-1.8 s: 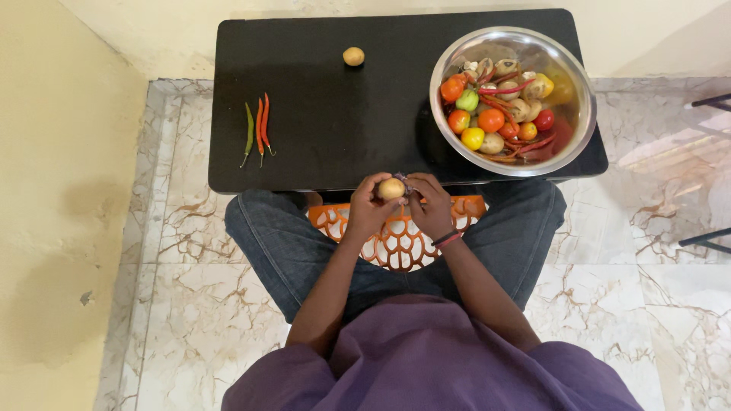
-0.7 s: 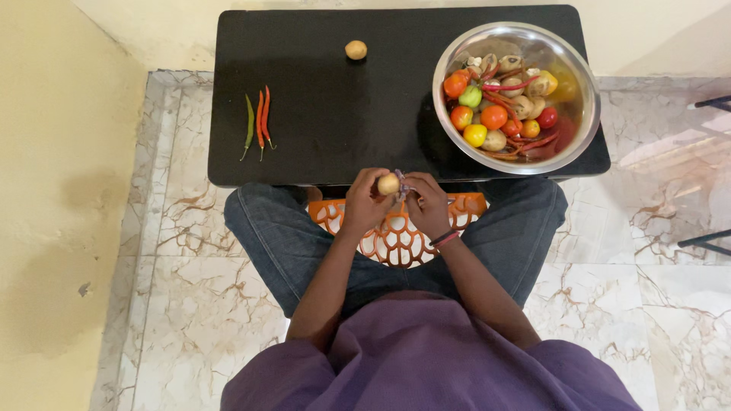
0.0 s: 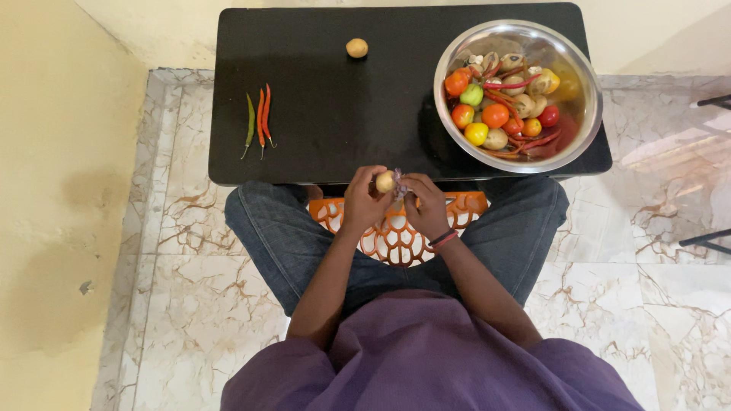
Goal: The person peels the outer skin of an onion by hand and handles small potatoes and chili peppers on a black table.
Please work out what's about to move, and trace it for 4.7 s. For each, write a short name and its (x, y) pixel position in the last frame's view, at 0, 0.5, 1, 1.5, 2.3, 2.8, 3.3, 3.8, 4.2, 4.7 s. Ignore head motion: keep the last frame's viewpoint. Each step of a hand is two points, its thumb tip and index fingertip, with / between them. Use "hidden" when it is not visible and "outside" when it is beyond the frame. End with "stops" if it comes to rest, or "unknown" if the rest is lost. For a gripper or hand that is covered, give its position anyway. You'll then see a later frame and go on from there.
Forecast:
small tan potato: (385, 182) (399, 187) (399, 189) (395, 191) (397, 191) (395, 192) (394, 190) (395, 192) (391, 190) (401, 197)
crumpled purple-and-white scrap: (399, 187) (413, 180) (416, 182) (411, 186) (407, 183) (407, 183) (408, 185) (408, 186) (404, 185) (410, 183)
left hand: (393, 189)/(384, 169) (405, 196)/(399, 175) (403, 201)/(402, 175) (404, 200)/(399, 177) (395, 183)/(394, 183) (393, 180)/(396, 187) (406, 202)/(398, 181) (402, 202)/(398, 179) (401, 200)/(393, 179) (411, 206)/(404, 184)
right hand: (409, 193)/(400, 182) (415, 187)/(415, 167) (417, 192)/(416, 168) (414, 190)/(410, 173) (415, 188)/(408, 173) (414, 191)/(406, 174) (416, 193)/(409, 176) (416, 192)/(408, 176) (406, 192)/(402, 176) (411, 181)/(404, 183)

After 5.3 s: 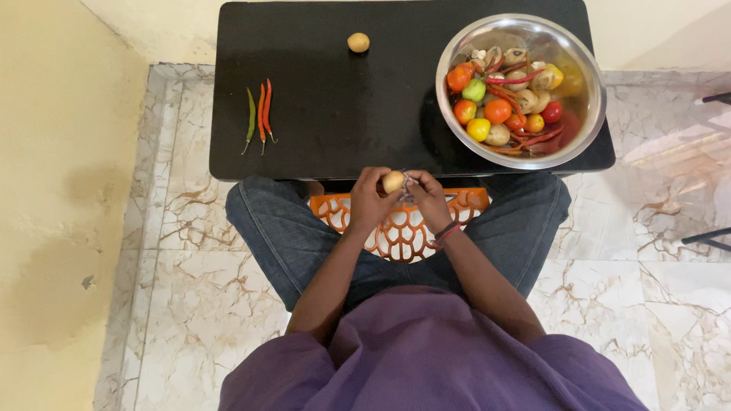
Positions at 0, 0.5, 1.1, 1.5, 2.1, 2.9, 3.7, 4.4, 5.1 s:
small tan potato: (393, 182) (388, 183) (392, 191) (401, 187) (405, 194) (395, 198) (394, 184) (403, 190) (416, 192)
crumpled purple-and-white scrap: (407, 188) (401, 187) (398, 179) (411, 179) (406, 179) (395, 178) (404, 182) (414, 193) (413, 194)
left hand: (402, 190)/(390, 172) (396, 190)/(386, 176) (402, 196)/(394, 178) (410, 198)/(400, 175) (413, 206)/(411, 177) (391, 179)/(398, 191) (404, 192)/(392, 178) (409, 201)/(406, 177) (413, 205)/(416, 186)
right hand: (409, 181)/(404, 176) (403, 193)/(399, 182) (403, 195)/(397, 183) (416, 175)/(406, 177) (415, 180)/(409, 183) (402, 190)/(397, 184) (409, 181)/(401, 175) (416, 180)/(409, 178) (423, 179)/(414, 177)

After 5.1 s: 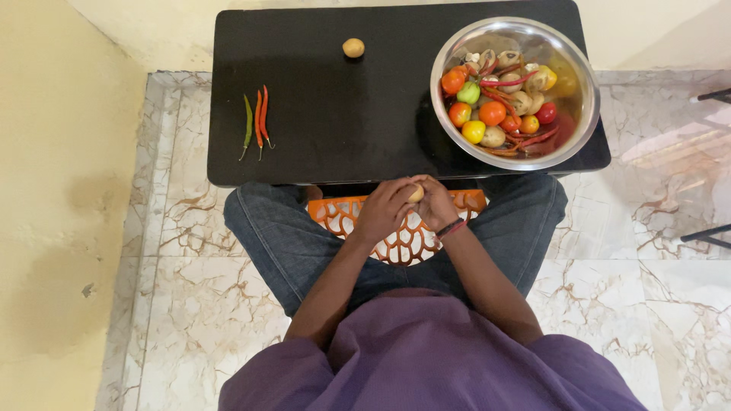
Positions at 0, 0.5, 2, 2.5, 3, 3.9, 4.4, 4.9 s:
small tan potato: (415, 193) (404, 186) (398, 182) (394, 180) (396, 182) (400, 185) (395, 190) (393, 182)
crumpled purple-and-white scrap: (413, 195) (413, 196) (412, 195) (403, 195) (408, 189) (411, 193) (404, 179) (405, 185)
left hand: (412, 206)/(415, 187) (406, 198)/(402, 179) (404, 193)/(395, 172) (396, 192)/(397, 173) (397, 197)/(403, 180) (403, 193)/(397, 177) (401, 194)/(395, 177) (398, 188)/(393, 176)
right hand: (422, 180)/(413, 179) (419, 181)/(416, 177) (417, 178)/(404, 178) (406, 186)/(405, 178) (410, 183)/(411, 173) (416, 181)/(411, 173) (413, 191)/(401, 177) (410, 184)/(404, 172)

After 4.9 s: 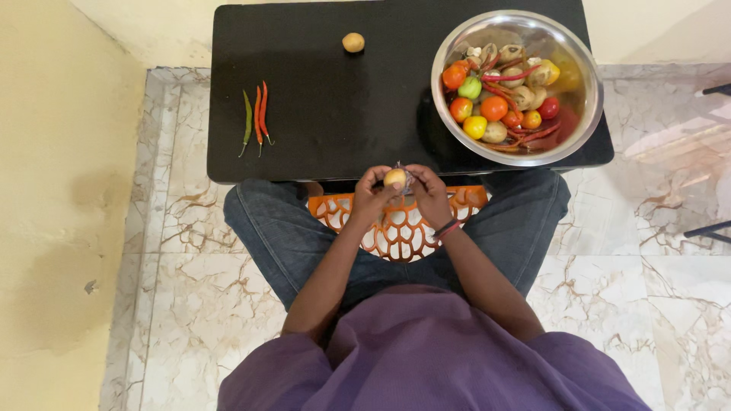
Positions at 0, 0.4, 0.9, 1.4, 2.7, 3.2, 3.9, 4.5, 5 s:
left hand: (399, 185)/(394, 173) (403, 195)/(403, 176) (401, 195)/(389, 158) (400, 191)/(393, 170) (400, 190)/(387, 171) (401, 187)/(387, 167) (408, 192)/(395, 170) stops
right hand: (411, 181)/(405, 169) (415, 183)/(408, 172) (409, 184)/(402, 173) (410, 188)/(403, 177) (413, 180)/(413, 168) (410, 181)/(405, 171) (415, 176)/(409, 169) (412, 176)/(402, 169) (422, 166)/(403, 167)

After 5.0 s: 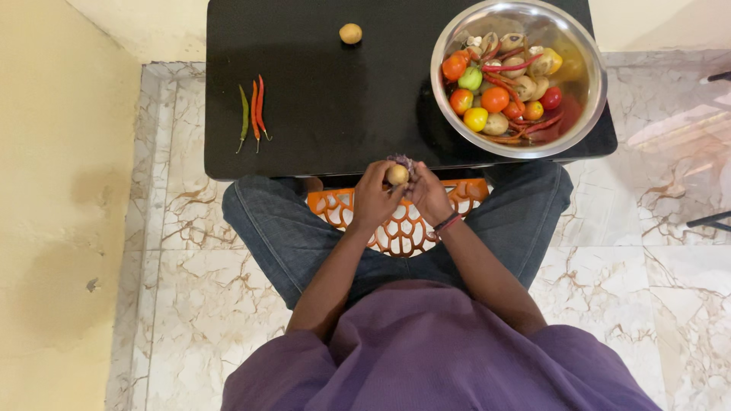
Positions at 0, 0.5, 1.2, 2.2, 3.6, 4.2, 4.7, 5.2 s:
left hand: (405, 186)/(394, 163) (403, 188)/(392, 166) (406, 185)/(391, 166) (406, 186)/(389, 167) (404, 184)/(386, 165) (403, 189)/(393, 164) (404, 191)/(396, 167) (386, 181)/(380, 155)
right hand: (421, 162)/(402, 163) (408, 172)/(395, 162) (405, 176)/(398, 158) (405, 187)/(400, 157) (408, 180)/(397, 161) (409, 174)/(396, 161) stops

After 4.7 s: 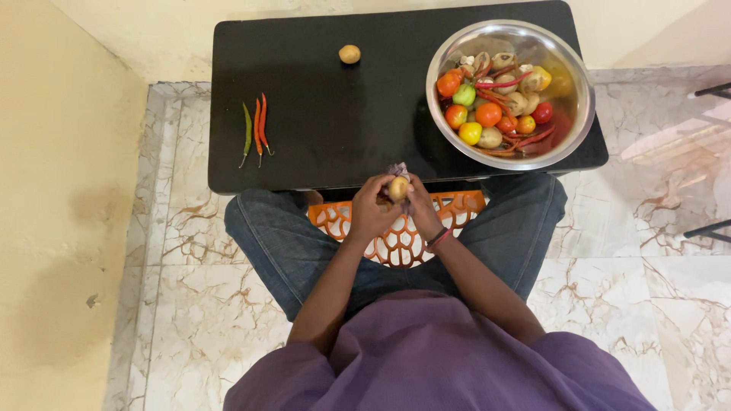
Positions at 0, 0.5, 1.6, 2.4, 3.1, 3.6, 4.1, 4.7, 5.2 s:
small tan potato: (397, 188) (383, 176) (382, 183) (384, 186) (383, 195) (385, 196) (381, 190) stops
crumpled purple-and-white scrap: (401, 175) (396, 189) stops
left hand: (401, 201)/(392, 178) (383, 191)/(377, 166) (391, 190)/(384, 175) (392, 196)/(386, 179) (394, 205)/(385, 180) (390, 203)/(384, 180) (387, 200)/(381, 174) (389, 197)/(378, 166) (384, 195)/(379, 167)

